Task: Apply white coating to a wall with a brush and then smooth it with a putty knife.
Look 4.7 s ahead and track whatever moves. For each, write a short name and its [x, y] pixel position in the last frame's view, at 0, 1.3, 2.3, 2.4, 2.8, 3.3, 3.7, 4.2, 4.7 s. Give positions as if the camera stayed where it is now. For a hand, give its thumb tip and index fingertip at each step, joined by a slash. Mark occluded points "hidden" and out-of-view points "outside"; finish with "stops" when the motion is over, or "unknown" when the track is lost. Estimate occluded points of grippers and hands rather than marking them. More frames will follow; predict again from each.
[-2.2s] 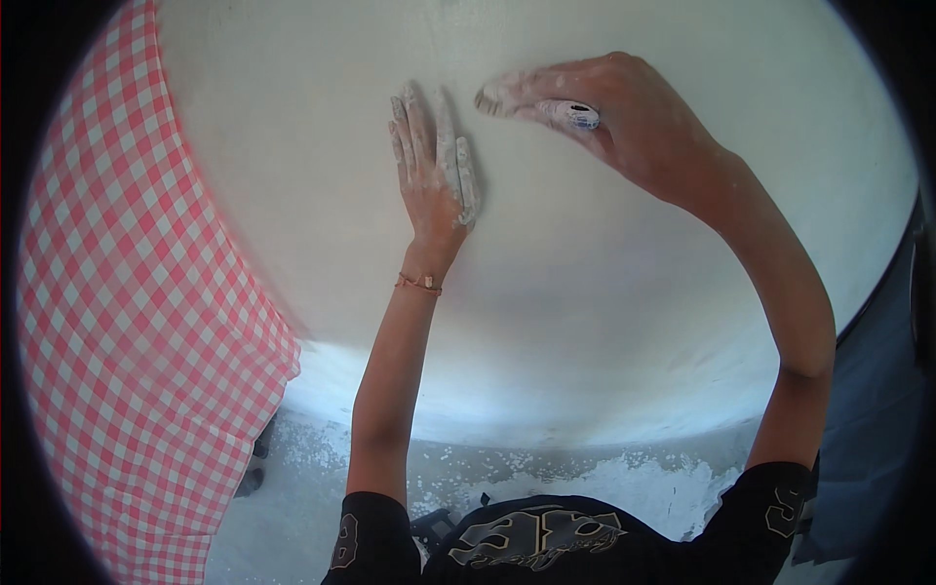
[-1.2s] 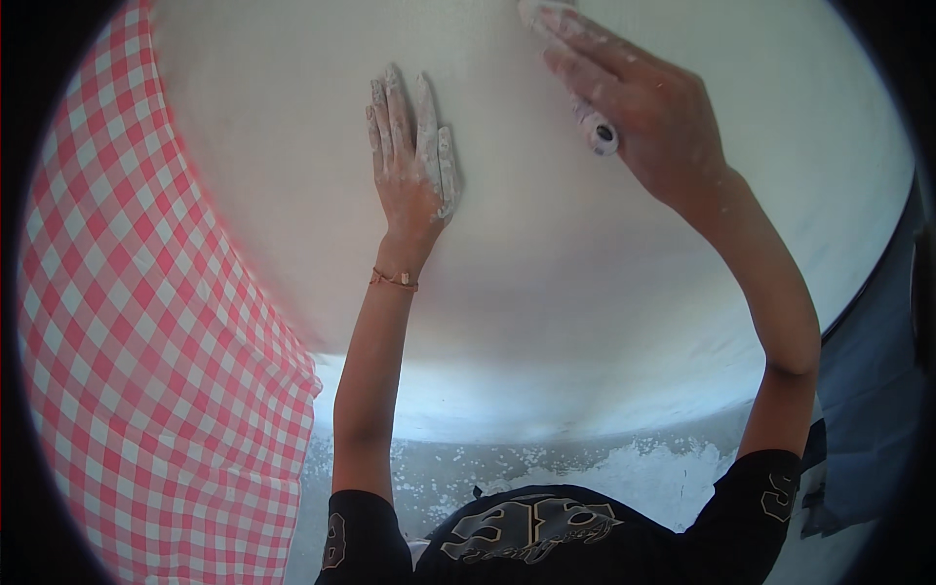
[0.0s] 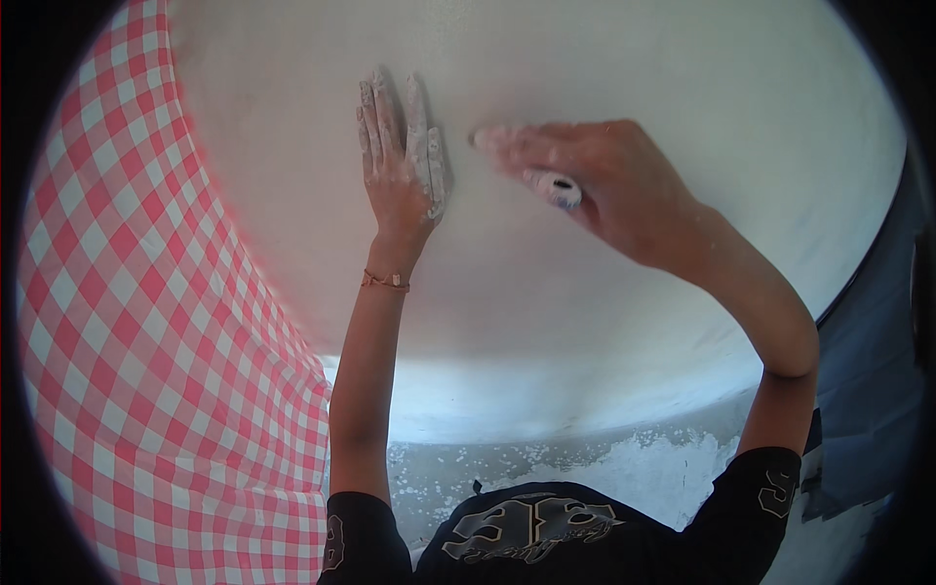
white-handled paint brush: [524, 165] [389, 221] [329, 71] [333, 68] [333, 213] [304, 117] [311, 31] [373, 173] [500, 229]
left hand: [432, 128]/[416, 75] [353, 132]/[338, 85] [327, 127]/[309, 77] [327, 126]/[311, 77] [318, 129]/[297, 82] [305, 116]/[284, 78] [298, 100]/[280, 60] [319, 103]/[300, 59] [382, 90]/[372, 32]
right hand: [525, 190]/[506, 177] [399, 227]/[394, 219] [338, 94]/[319, 90] [347, 79]/[324, 74] [344, 231]/[337, 222] [319, 130]/[307, 131] [319, 44]/[322, 36] [399, 193]/[391, 187] [509, 246]/[496, 238]

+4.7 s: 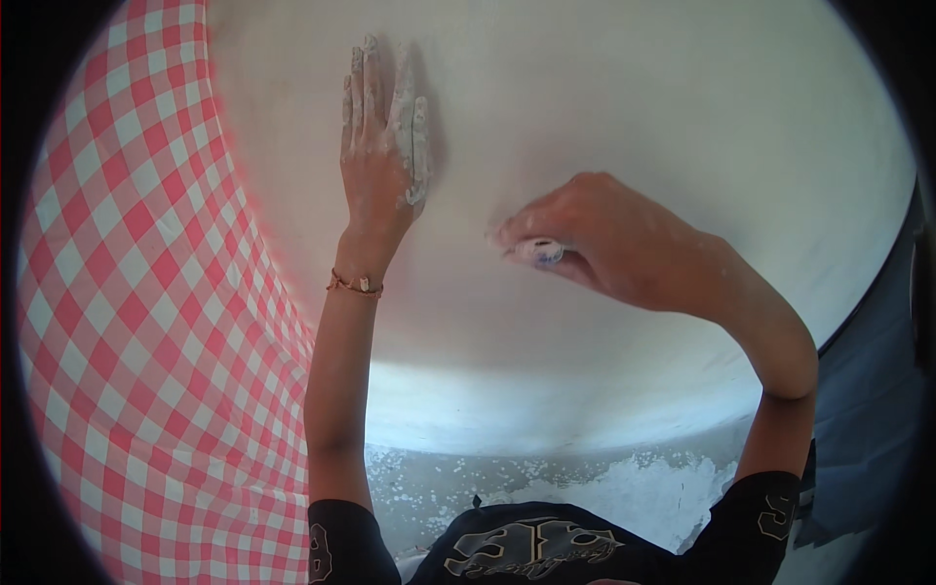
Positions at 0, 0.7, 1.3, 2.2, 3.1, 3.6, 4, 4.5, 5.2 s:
white-handled paint brush: [526, 247] [675, 72] [689, 193] [691, 190] [695, 354] [525, 535] outside hidden outside
left hand: [416, 105]/[411, 47] [511, 85]/[518, 25] [591, 105]/[579, 49] [639, 222]/[634, 165] [642, 379]/[609, 343] [492, 544]/[434, 530] outside unknown
right hand: [534, 264]/[522, 255] [655, 105]/[644, 85] [671, 211]/[655, 195] [677, 209]/[673, 172] [655, 370]/[653, 339] [519, 509]/[491, 506] outside unknown

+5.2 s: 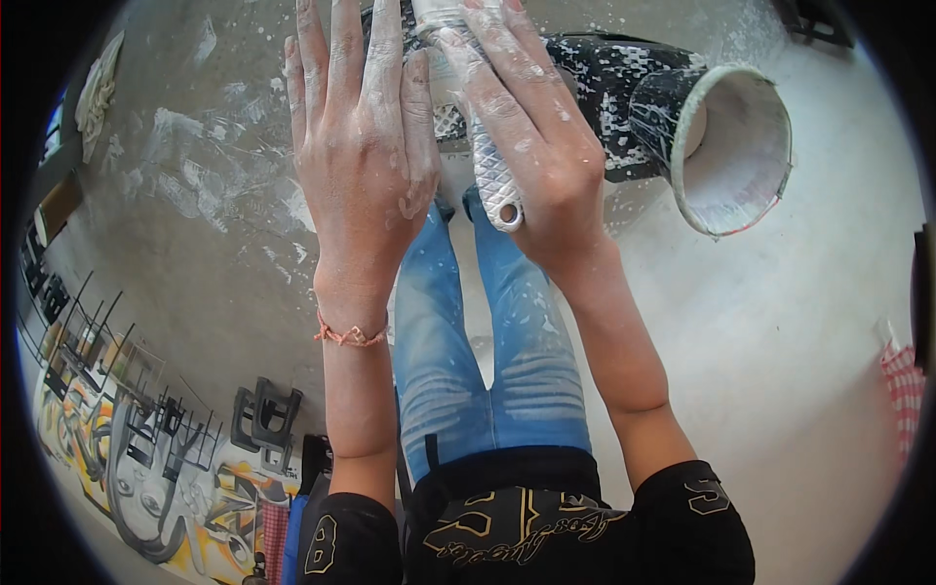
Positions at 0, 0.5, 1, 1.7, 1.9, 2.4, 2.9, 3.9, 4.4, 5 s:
white-handled paint brush: [468, 85] [414, 63] [409, 61] [405, 54] [405, 54] [405, 54] [405, 54] [405, 54] [405, 54] hidden
metal putty knife with wooden handle: hidden [476, 34] [476, 34] [476, 34] [476, 34] [476, 34] [476, 34] [495, 57] [500, 79] outside
left hand: [414, 59]/outside [398, 77]/[390, 31] [395, 82]/[385, 45] [452, 87]/[444, 46] [473, 91]/[461, 50] [463, 90]/[463, 56] [474, 90]/[457, 47] [467, 87]/[454, 50] [480, 92]/[451, 50] [490, 107]/outside
right hand: [473, 45]/outside [432, 86]/[407, 54] [434, 102]/[408, 69] [506, 100]/[512, 64] [483, 96]/[493, 58] [478, 104]/[494, 71] [476, 106]/[481, 67] [491, 111]/[516, 72] [493, 110]/[528, 75] [600, 140]/outside

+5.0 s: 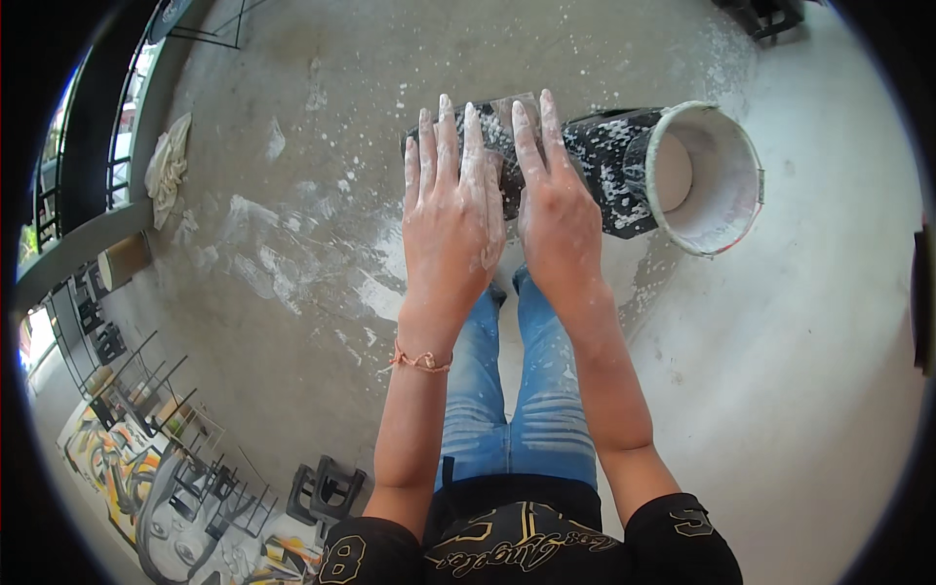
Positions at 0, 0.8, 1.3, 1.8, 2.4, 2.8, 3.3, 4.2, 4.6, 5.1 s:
metal putty knife with wooden handle: [524, 129] hidden [813, 578] outside outside outside outside outside outside outside

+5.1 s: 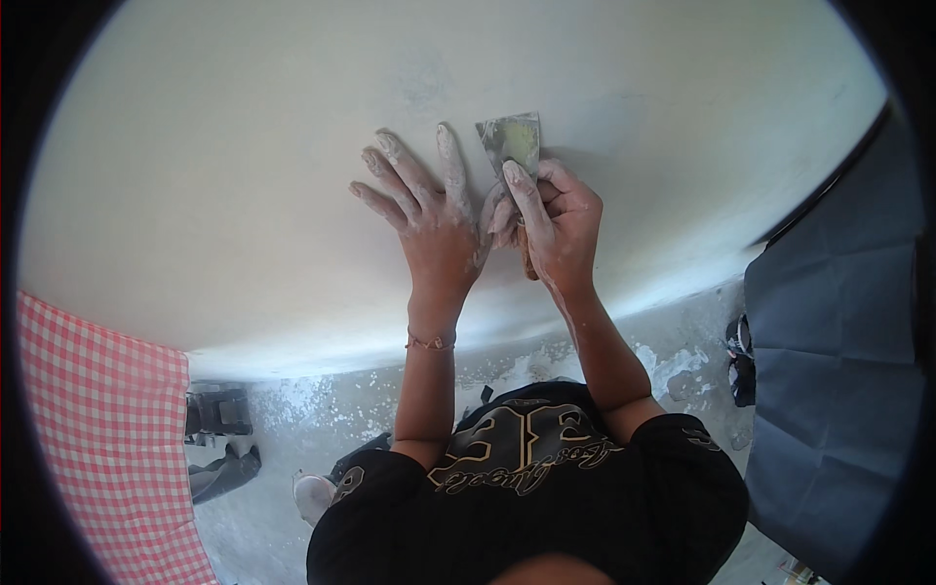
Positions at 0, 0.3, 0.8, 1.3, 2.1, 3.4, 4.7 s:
metal putty knife with wooden handle: [516, 173] [507, 189] [503, 183] [492, 159] [502, 189] [506, 168] [518, 188]
right hand: [509, 172]/[504, 179] [503, 188]/[497, 197] [498, 177]/[489, 191] [491, 151]/[484, 165] [496, 177]/[489, 189] [501, 140]/[481, 162] [508, 166]/[489, 181]

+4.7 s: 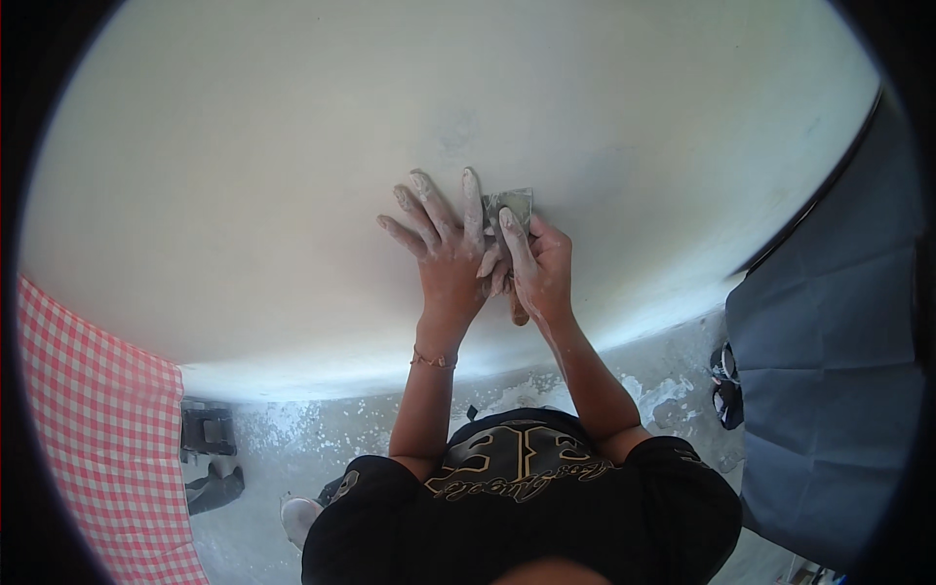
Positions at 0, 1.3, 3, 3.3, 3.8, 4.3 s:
metal putty knife with wooden handle: [512, 234] [508, 233] [501, 213] [500, 235] [476, 208] [476, 210]
right hand: [504, 215]/[487, 227] [500, 209]/[485, 228] [497, 187]/[475, 202] [496, 210]/[473, 225] [470, 172]/[448, 193] [467, 177]/[448, 194]

